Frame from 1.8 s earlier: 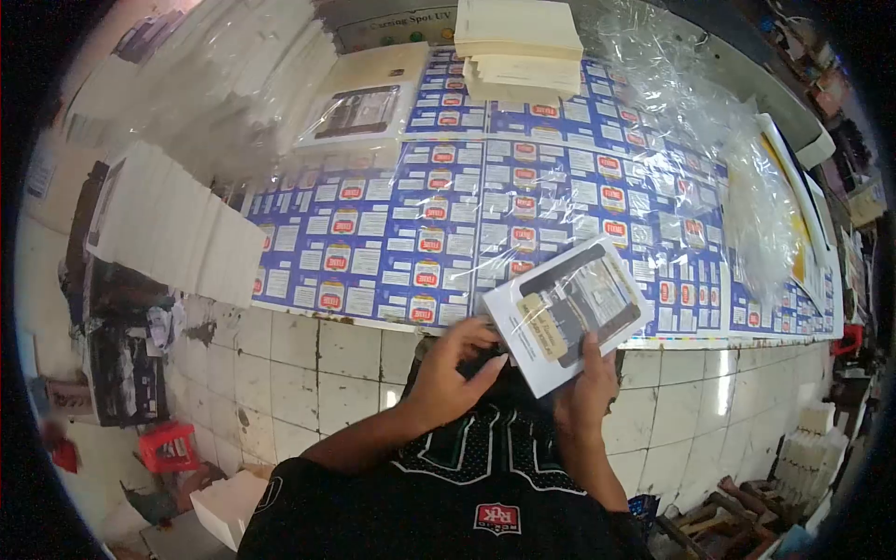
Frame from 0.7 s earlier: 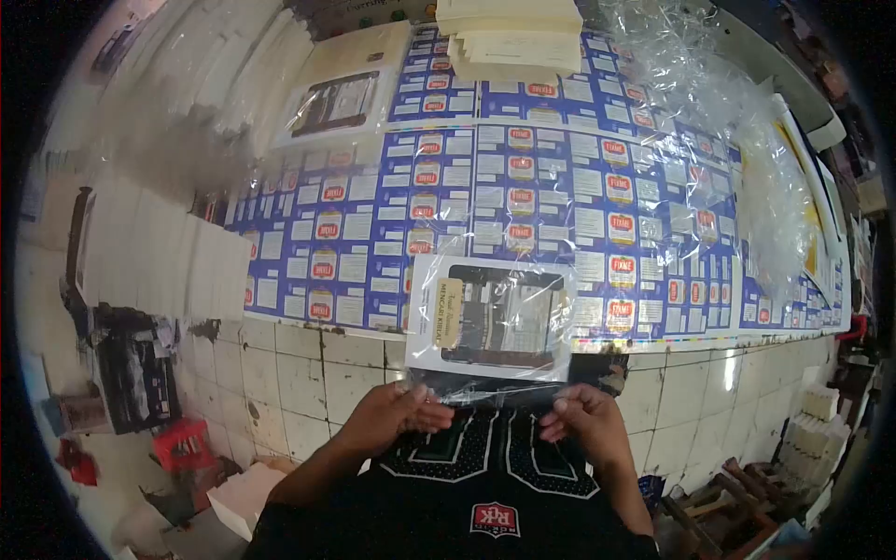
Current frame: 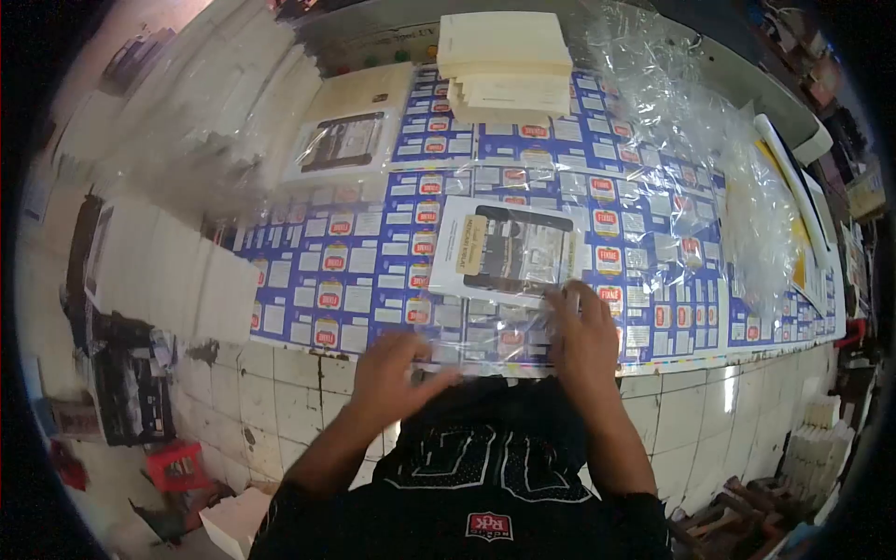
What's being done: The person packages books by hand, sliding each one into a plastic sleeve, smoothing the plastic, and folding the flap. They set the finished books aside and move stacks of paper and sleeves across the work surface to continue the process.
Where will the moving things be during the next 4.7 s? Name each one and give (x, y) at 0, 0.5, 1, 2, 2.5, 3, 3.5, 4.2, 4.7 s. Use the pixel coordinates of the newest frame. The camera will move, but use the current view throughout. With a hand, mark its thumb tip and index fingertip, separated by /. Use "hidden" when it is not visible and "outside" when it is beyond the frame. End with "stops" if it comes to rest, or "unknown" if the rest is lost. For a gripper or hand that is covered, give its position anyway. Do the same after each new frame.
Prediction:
white book with dark cover picture: (510, 252) (509, 208) (511, 205) (501, 178) stops
white book with dark cover picture: (102, 255) (102, 255) (102, 255) (534, 361) (644, 409) (587, 438) (570, 383) (557, 360) (522, 325)
clear plastic sleeve: (501, 287) (498, 267) (499, 276) (497, 226) (497, 226) (535, 275) (524, 270) (516, 263) (516, 248)
left hand: (451, 368)/(438, 341) (470, 281)/(459, 253) (483, 255)/(462, 225) (476, 446)/(492, 445) (545, 389)/(550, 328) (523, 325)/(525, 306) (480, 342)/(477, 311) (462, 365)/(450, 336) (447, 311)/(459, 297)
right hand: (564, 326)/(556, 289) (552, 289)/(551, 272) (550, 309)/(544, 276) (592, 382)/(566, 332) (657, 436)/(666, 390) (607, 453)/(611, 412) (586, 401)/(582, 379) (577, 378)/(581, 357) (565, 374)/(613, 329)

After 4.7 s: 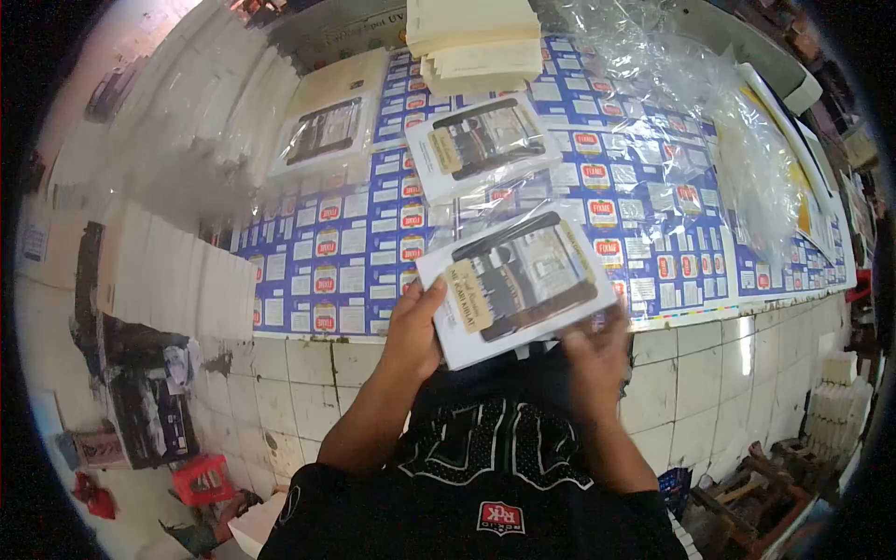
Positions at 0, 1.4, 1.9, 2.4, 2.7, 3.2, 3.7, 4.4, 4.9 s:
white book with dark cover picture: (483, 144) (482, 145) (519, 240) (388, 92) (333, 72) stops
white book with dark cover picture: (517, 284) (495, 233) (451, 340) (351, 200) (314, 125) stops
clear plastic sleeve: (501, 206) (492, 207) (471, 307) (353, 166) (323, 115) stops
clear plastic sleeve: hidden hidden hidden hidden hidden (509, 224) (506, 266) (538, 281) (539, 306)
left hand: (437, 277)/(450, 264) (420, 305)/(418, 313) (430, 358)/(444, 351) (323, 241)/(350, 238) (295, 154)/(317, 160) (449, 277)/(444, 247) (492, 350)/(481, 332) (463, 221)/(447, 198) (446, 239)/(461, 248)
right hand: (565, 330)/(614, 281) (583, 294)/(591, 296) (516, 433)/(510, 423) (400, 119)/(400, 116) (387, 156)/(401, 134) (481, 350)/(501, 283) (554, 359)/(543, 356) (603, 353)/(592, 367) (648, 297)/(643, 313)

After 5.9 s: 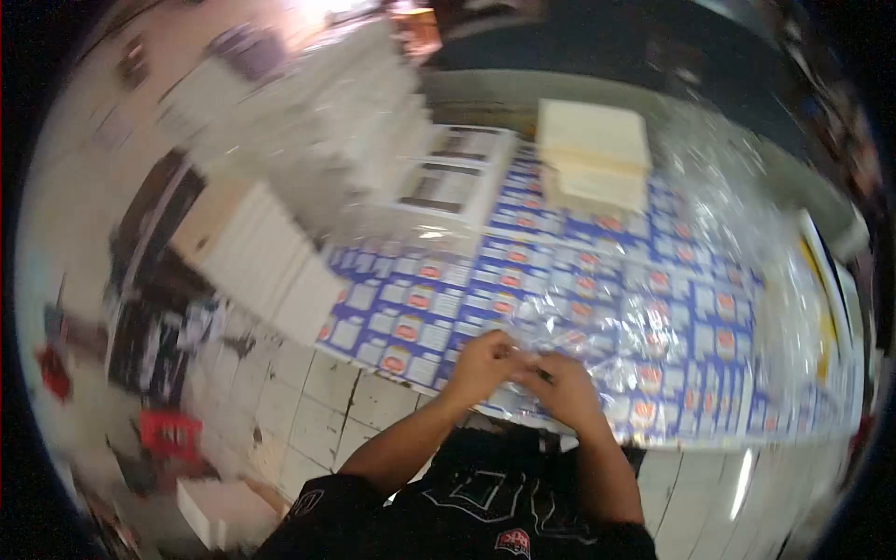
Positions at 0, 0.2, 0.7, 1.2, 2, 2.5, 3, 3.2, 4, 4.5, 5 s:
white book with tan back cover: (213, 218) (213, 218) (221, 223) (649, 386) (619, 469) (649, 499) (619, 484) (628, 473) (618, 472) (644, 451) (641, 445)
clear plastic sleeve: (588, 333) (557, 341) (578, 306) (620, 289) (601, 330) (619, 368) (646, 361) (642, 355) (639, 353) (628, 351) (625, 356)
left hand: (523, 349)/(510, 351) (487, 340)/(468, 323) (232, 265)/(206, 233) (548, 428)/(554, 408) (570, 305)/(584, 294) (615, 397)/(623, 367) (634, 416)/(644, 381) (618, 426)/(636, 393) (611, 419)/(624, 396) (592, 418)/(605, 396) (587, 416)/(594, 392)
right hand: (538, 362)/(542, 353) (585, 332)/(584, 329) (621, 310)/(615, 291) (645, 438)/(660, 400) (648, 481)/(656, 457) (679, 510)/(684, 489) (657, 489)/(658, 467) (665, 485)/(664, 466) (659, 479)/(667, 463) (678, 468)/(675, 456) (677, 461)/(677, 452)

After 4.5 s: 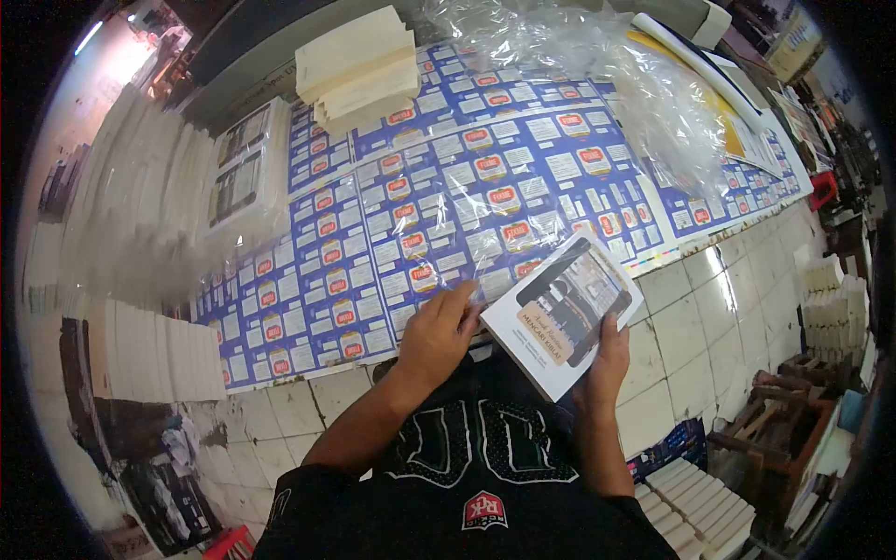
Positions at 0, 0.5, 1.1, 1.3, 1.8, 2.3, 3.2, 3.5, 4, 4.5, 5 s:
white book with tan back cover: (563, 312) (556, 308) (460, 324) (445, 392) (437, 382) (418, 254) (378, 156) stops
clear plastic sleeve: (462, 224) (459, 231) (430, 258) (418, 285) (402, 293) (408, 271) (387, 232) (374, 234) (372, 231) (385, 233) (377, 223)
book with tan printed back cover: (98, 347) (98, 347) (98, 347) (98, 347) (98, 347) (98, 347) (98, 347) (116, 342) (617, 264) (595, 318) (416, 374)
left hand: (473, 310)/(469, 281) (462, 312)/(453, 285) (387, 311)/(386, 294) (383, 359)/(379, 342) (383, 403)/(384, 384) (367, 342)/(382, 343) (115, 372)/(83, 376) (142, 370)/(116, 355) (567, 419)/(604, 365) (384, 299)/(384, 288) (364, 267)/(364, 271)
right hand: (611, 311)/(602, 300) (604, 306)/(601, 296) (516, 360)/(506, 321) (524, 341)/(511, 316) (497, 386)/(490, 362) (487, 312)/(490, 307) (528, 250)/(532, 242) (491, 293)/(493, 275) (661, 328)/(631, 289) (632, 328)/(637, 301) (452, 377)/(454, 335)

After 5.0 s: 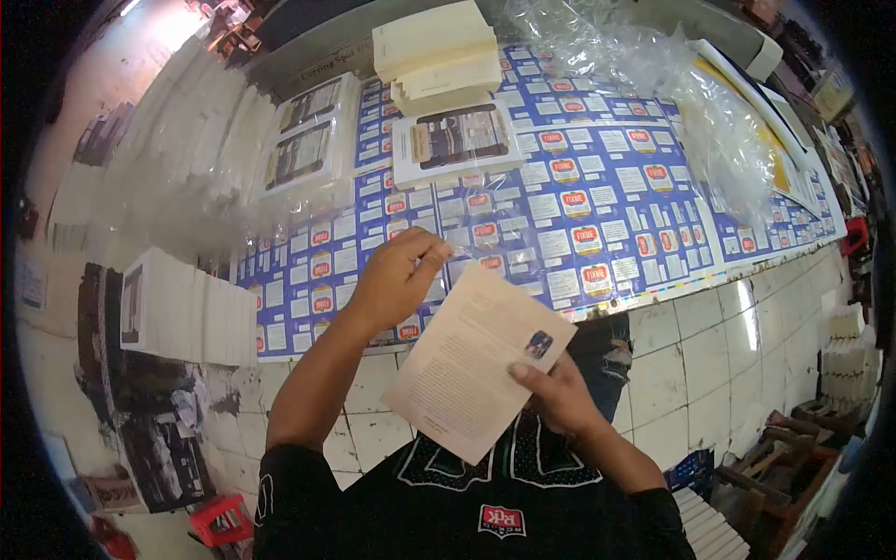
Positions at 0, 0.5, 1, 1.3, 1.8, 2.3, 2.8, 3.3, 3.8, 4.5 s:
white book with tan back cover: (454, 140) (454, 140) (454, 140) (454, 140) (454, 140) (454, 140) (454, 140) (446, 133) (446, 146) (463, 249)
clear plastic sleeve: (469, 203) (472, 202) (469, 202) (468, 205) (471, 210) (468, 214) (467, 215) (449, 188) (431, 203) (445, 320)
book with tan printed back cover: (479, 361) (514, 327) (519, 326) (515, 320) (505, 296) (485, 279) (480, 261) (451, 206) (432, 224) (438, 354)
left hand: (444, 246)/(440, 251) (430, 302)/(417, 253) (431, 270)/(421, 265) (426, 281)/(416, 271) (440, 300)/(428, 284) (463, 352)/(411, 291) (435, 333)/(403, 293) (401, 289)/(396, 285) (454, 376)/(474, 383) (444, 404)/(458, 392)
right hand: (517, 367)/(518, 328) (546, 337)/(552, 316) (562, 327)/(558, 314) (554, 324)/(554, 310) (538, 311)/(539, 300) (550, 325)/(570, 260) (547, 313)/(571, 252) (547, 263)/(538, 242) (474, 309)/(464, 284) (540, 315)/(540, 303)

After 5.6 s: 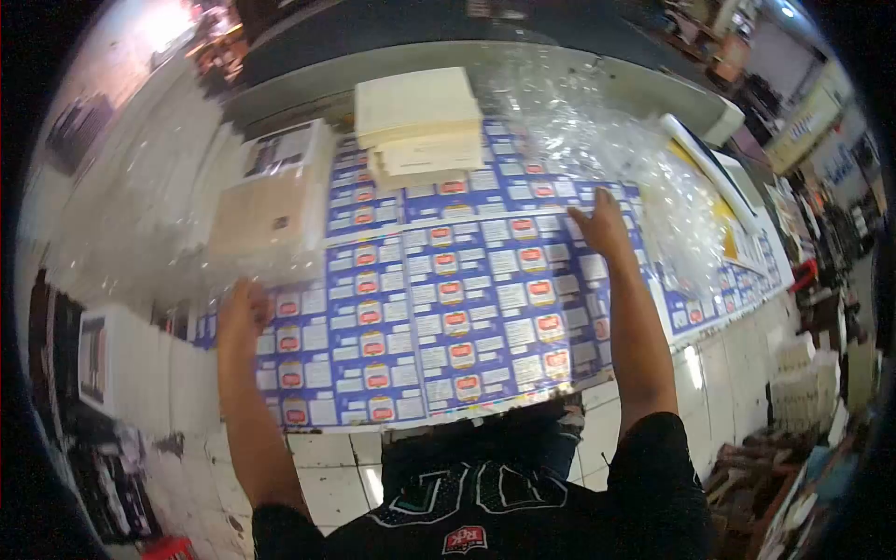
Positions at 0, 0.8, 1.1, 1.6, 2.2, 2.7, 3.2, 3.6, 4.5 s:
clear plastic sleeve: hidden (589, 217) (553, 299) (523, 315) (519, 306) (499, 306) (465, 320) (443, 317) (474, 304)
left hand: (248, 275)/(259, 282) (320, 398)/(308, 382) (470, 386)/(461, 344) (506, 391)/(492, 346) (507, 378)/(501, 344) (425, 327)/(427, 308) (389, 356)/(377, 325) (391, 374)/(350, 338) (391, 278)/(376, 249)
right hand: (565, 208)/(590, 187) (532, 279)/(561, 253) (525, 376)/(539, 334) (579, 295)/(584, 286) (557, 269)/(563, 256) (575, 249)/(561, 249) (546, 231)/(568, 208) (506, 236)/(520, 219) (579, 296)/(583, 305)

